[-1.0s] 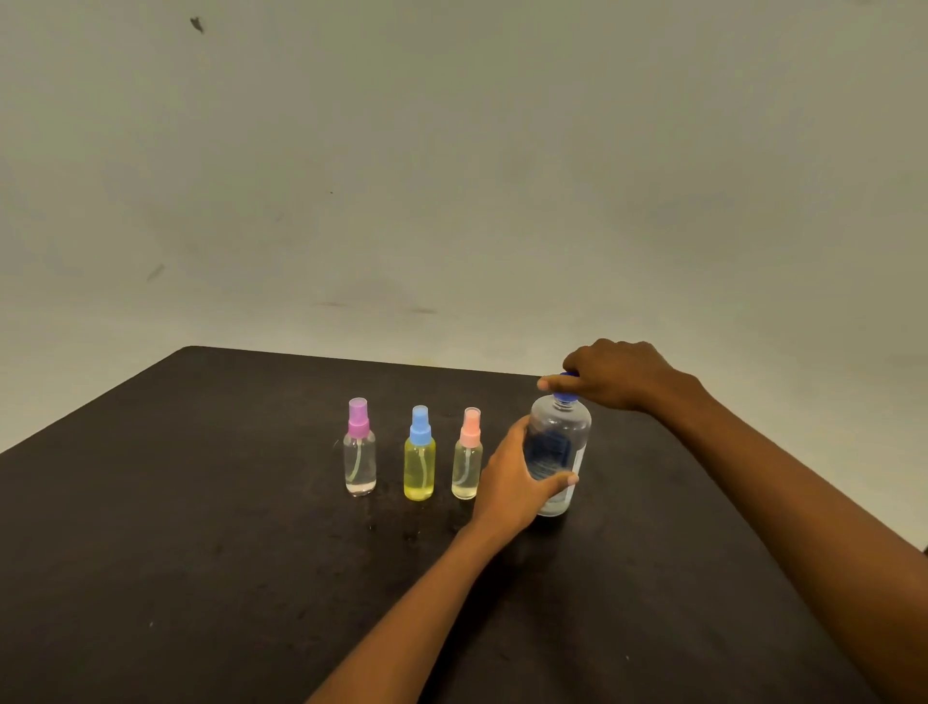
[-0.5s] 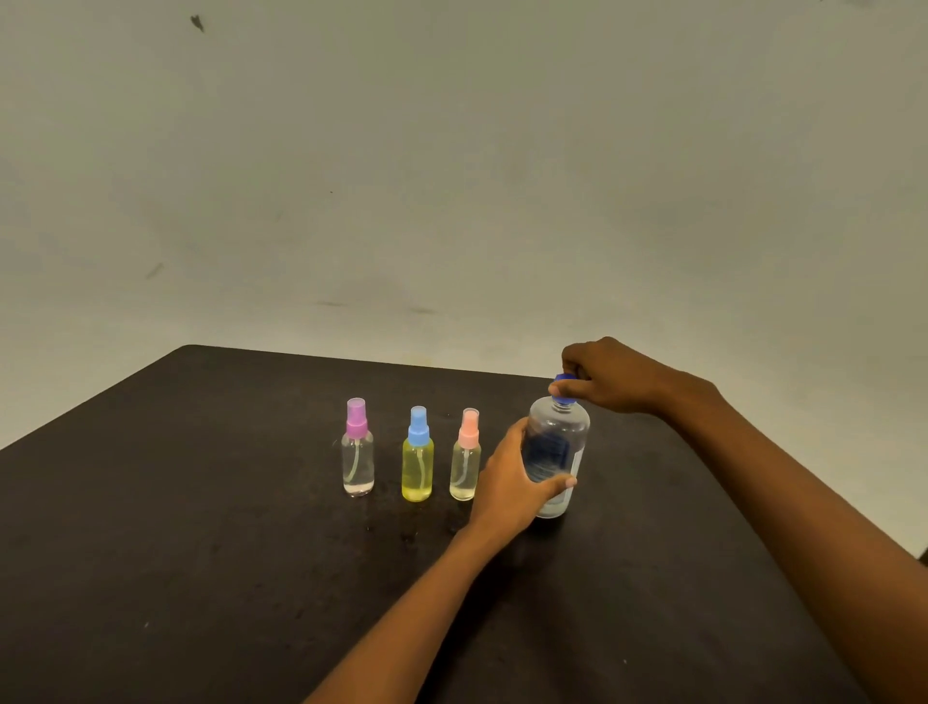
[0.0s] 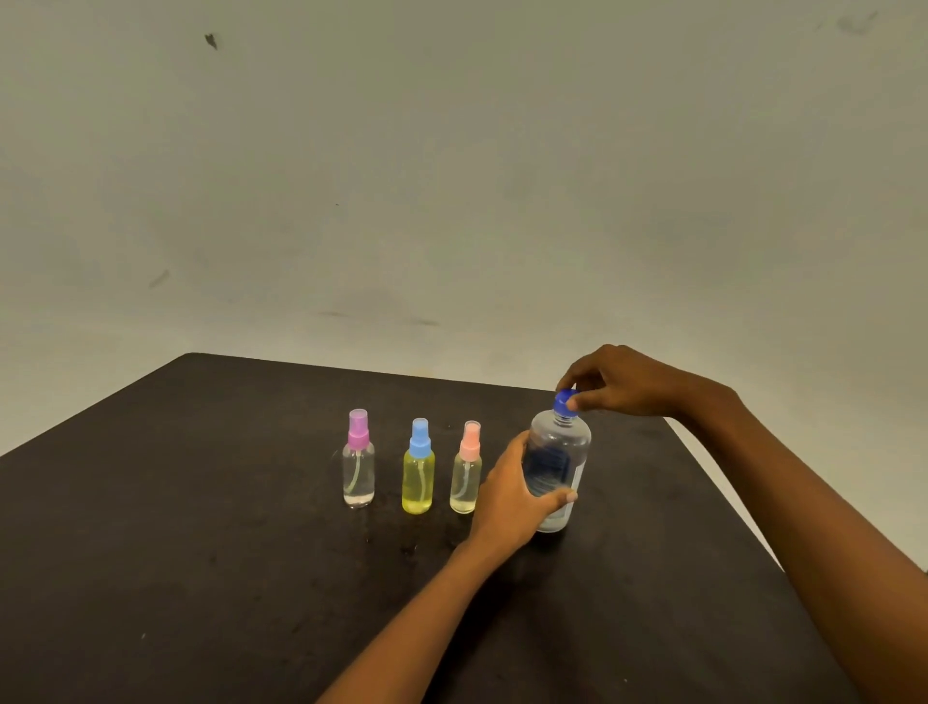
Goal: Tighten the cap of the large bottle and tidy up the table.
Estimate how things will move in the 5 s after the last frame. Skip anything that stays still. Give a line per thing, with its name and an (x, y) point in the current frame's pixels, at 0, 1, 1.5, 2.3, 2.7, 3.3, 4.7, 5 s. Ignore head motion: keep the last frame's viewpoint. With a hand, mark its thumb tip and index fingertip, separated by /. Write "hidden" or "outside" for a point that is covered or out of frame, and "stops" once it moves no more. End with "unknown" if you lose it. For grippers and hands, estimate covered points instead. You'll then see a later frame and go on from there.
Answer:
right hand: (564, 400)/(556, 393) (544, 385)/(580, 405) (562, 357)/(607, 386) (561, 379)/(586, 411) (566, 377)/(580, 408) (563, 379)/(582, 416) (562, 402)/(568, 387) (560, 403)/(571, 387)

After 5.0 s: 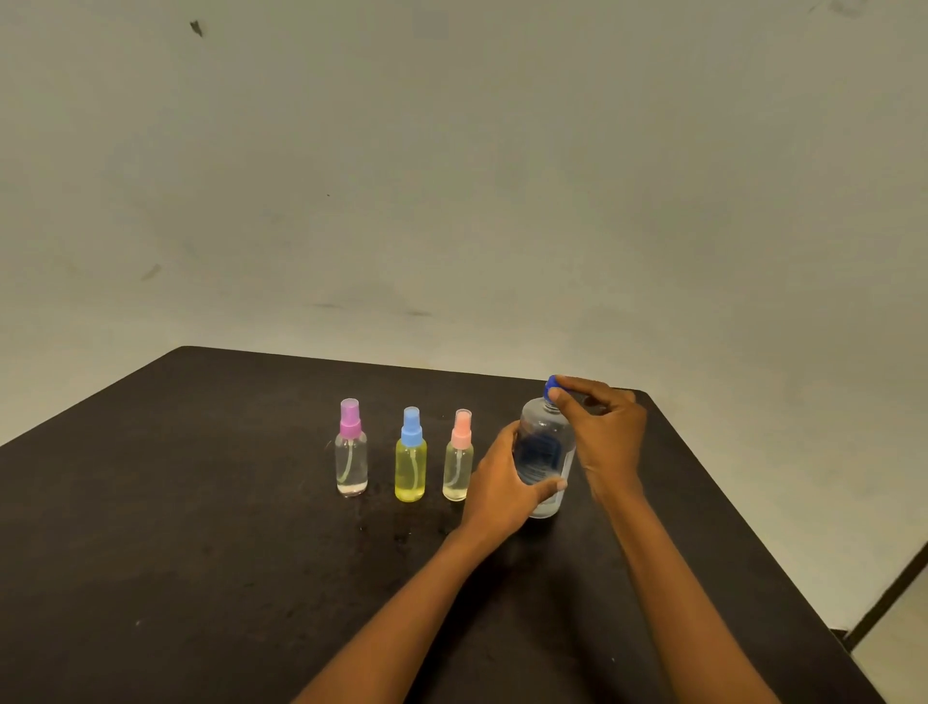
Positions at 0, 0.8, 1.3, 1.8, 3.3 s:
left hand: (567, 478)/(524, 420) (565, 472)/(525, 427) (562, 470)/(525, 426) (394, 457)/(372, 431) (363, 470)/(347, 454)
right hand: (550, 391)/(560, 375) (536, 382)/(553, 381) (537, 388)/(553, 381) (505, 453)/(500, 449) (505, 479)/(556, 458)

